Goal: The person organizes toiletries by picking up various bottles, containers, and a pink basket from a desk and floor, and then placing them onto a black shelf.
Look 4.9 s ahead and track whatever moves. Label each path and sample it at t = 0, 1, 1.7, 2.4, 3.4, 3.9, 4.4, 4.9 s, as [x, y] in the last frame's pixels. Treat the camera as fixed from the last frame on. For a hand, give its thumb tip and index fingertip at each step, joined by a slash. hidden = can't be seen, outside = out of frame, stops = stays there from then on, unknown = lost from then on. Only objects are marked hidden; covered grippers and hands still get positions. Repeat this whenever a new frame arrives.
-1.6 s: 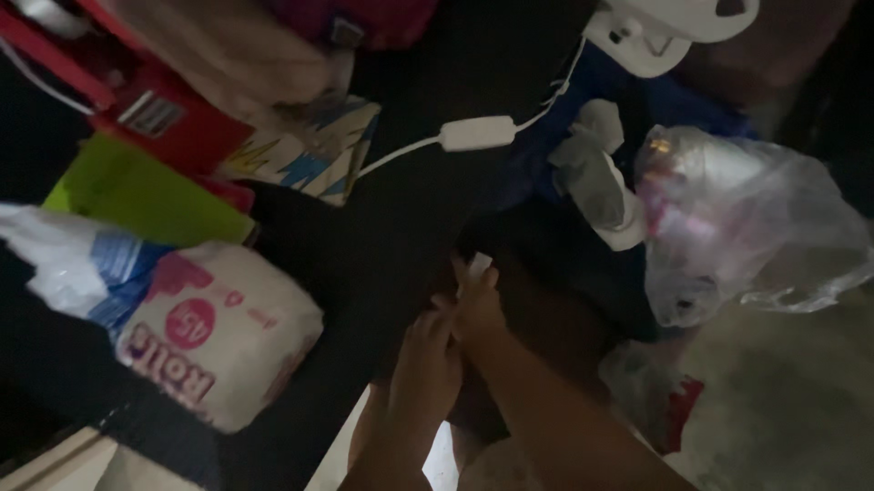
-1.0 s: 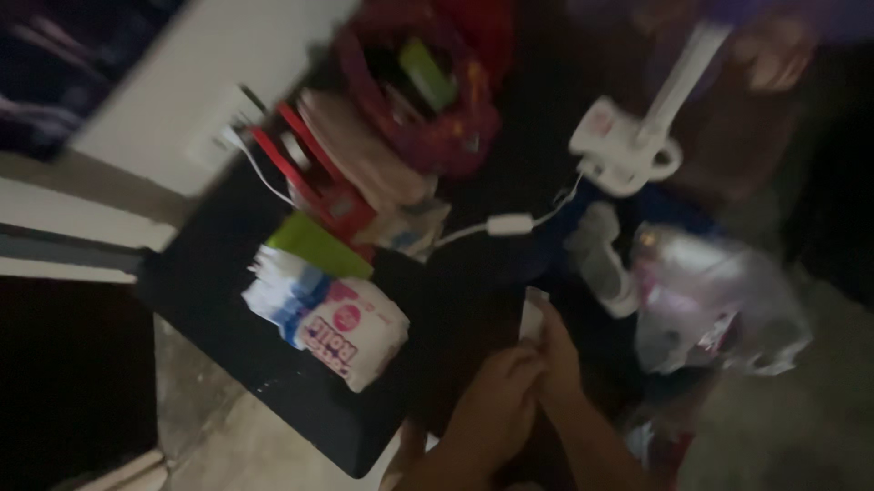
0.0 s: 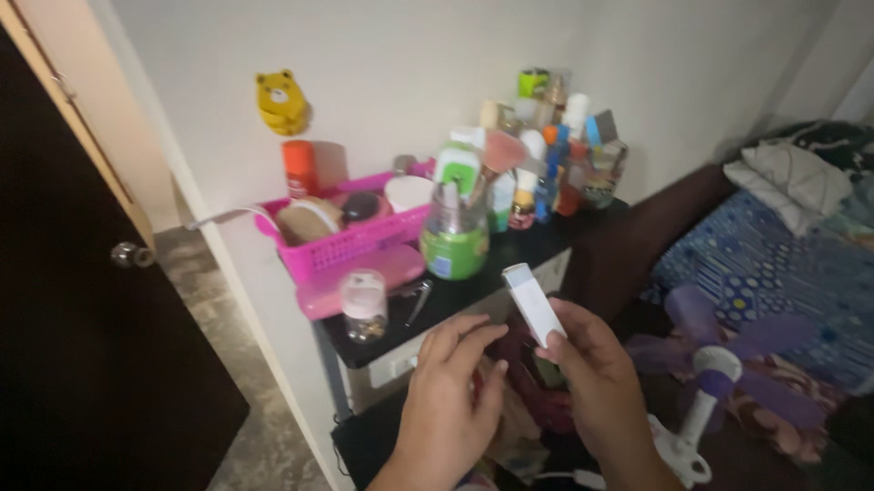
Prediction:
small white and grey carton: [534, 304] [509, 253] [558, 245] [512, 230] [356, 203] [347, 202] stops
white and pink cotton rolls pack: [465, 490] [465, 490] [465, 490] [465, 490] [465, 490] [465, 490] [465, 490] outside
left hand: [498, 370]/[498, 331] [421, 307]/[420, 271] [499, 313]/[501, 277] [490, 318]/[492, 287] [332, 253]/[335, 227] [348, 284]/[342, 243] [433, 458]/[446, 428] outside
right hand: [554, 338]/[552, 306] [517, 288]/[534, 251] [534, 282]/[553, 248] [499, 268]/[519, 232] [395, 196]/[381, 188] [408, 184]/[375, 158] [482, 384]/[478, 362] outside/[502, 474]

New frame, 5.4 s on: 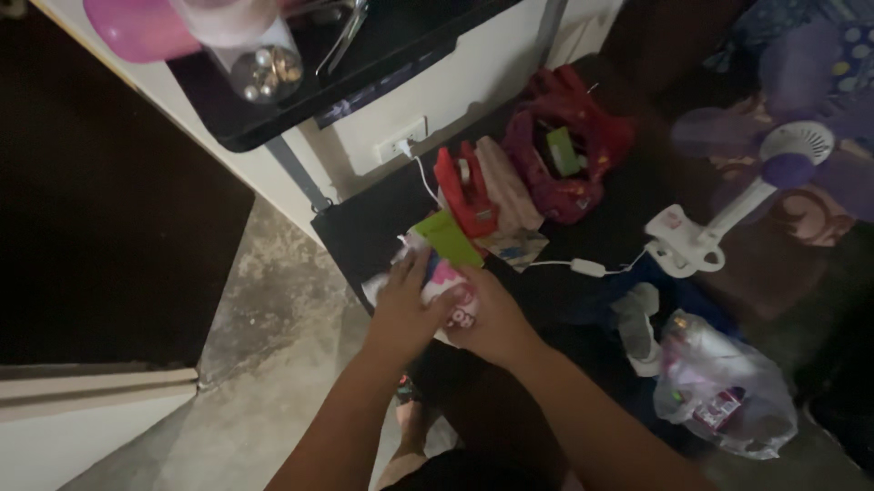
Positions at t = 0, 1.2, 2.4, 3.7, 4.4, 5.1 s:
white and pink cotton rolls pack: [434, 289] hidden outside hidden hidden hidden
flat white pouch with red top: hidden hidden hidden outside [637, 484] [750, 470]
left hand: [461, 292]/[424, 246] outside outside [665, 425]/[683, 404] [669, 455]/[681, 439] [712, 439]/[713, 434]

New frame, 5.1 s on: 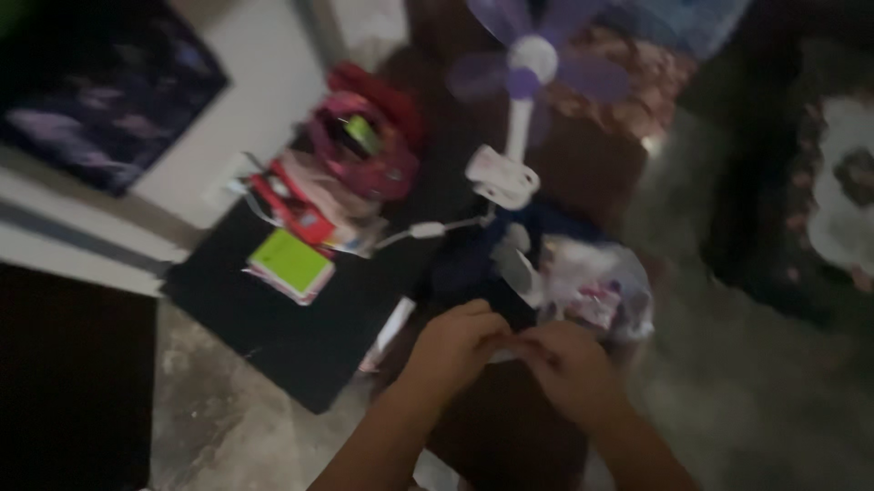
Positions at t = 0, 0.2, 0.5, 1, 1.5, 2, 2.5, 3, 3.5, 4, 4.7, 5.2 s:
flat white pouch with red top: [508, 352] [451, 315] [376, 278] [264, 42] outside outside outside outside outside outside hidden hidden
left hand: [501, 340]/[502, 335] [428, 309]/[434, 298] [289, 271]/[285, 258] unknown
right hand: [522, 352]/[522, 337] [487, 348]/[503, 285] [423, 300]/[428, 276] [279, 134]/[287, 139] outside outside outside outside outside [229, 132]/[233, 105] [383, 377]/[376, 346] outside/[416, 464]

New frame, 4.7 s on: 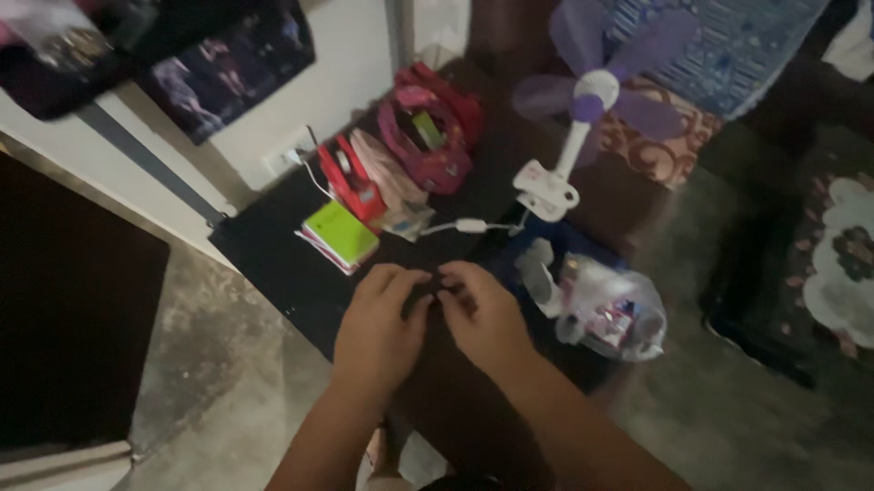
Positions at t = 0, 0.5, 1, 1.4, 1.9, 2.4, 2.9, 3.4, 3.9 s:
left hand: [426, 303]/[425, 277] [449, 418]/[451, 395] outside/[507, 471] [715, 486]/[718, 461] [855, 458]/[868, 433] outside outside [859, 323]/[856, 315] [729, 326]/[718, 324]
right hand: [446, 295]/[446, 266] [464, 403]/[465, 374] [537, 478]/[542, 442] [738, 465]/[746, 435] [872, 445]/outside outside outside outside [831, 420]/[864, 441]

